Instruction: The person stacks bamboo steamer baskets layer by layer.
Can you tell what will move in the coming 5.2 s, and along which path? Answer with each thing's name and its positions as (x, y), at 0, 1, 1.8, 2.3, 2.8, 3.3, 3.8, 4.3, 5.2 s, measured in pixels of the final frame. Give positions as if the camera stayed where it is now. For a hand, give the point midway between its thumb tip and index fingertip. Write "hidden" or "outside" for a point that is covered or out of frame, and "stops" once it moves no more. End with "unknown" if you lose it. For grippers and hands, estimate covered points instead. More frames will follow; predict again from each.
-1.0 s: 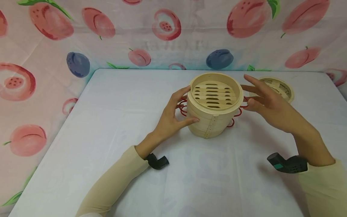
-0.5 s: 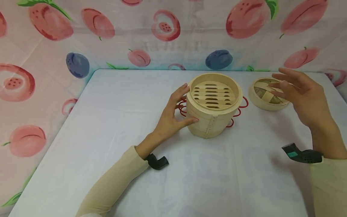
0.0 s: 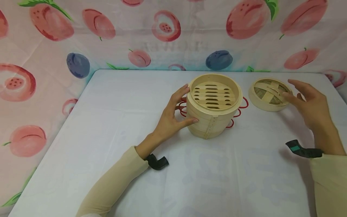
woven bamboo steamer lid: (270, 94) (270, 94) (270, 94) (271, 93) (272, 83) (274, 74) (266, 72) (255, 74) (239, 78)
right hand: (288, 86) (278, 98) (278, 101) (281, 100) (284, 92) (288, 83) (285, 84) (274, 87) (256, 92)

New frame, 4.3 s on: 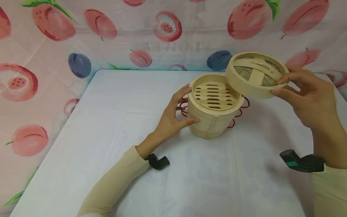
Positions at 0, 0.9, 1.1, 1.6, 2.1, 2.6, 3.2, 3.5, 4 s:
woven bamboo steamer lid: (257, 74) (240, 78) (238, 79) (229, 82) (223, 84) (220, 86) stops
right hand: (276, 87) (257, 92) (255, 92) (246, 95) (241, 98) (238, 101) (236, 101) (237, 103) (239, 100)

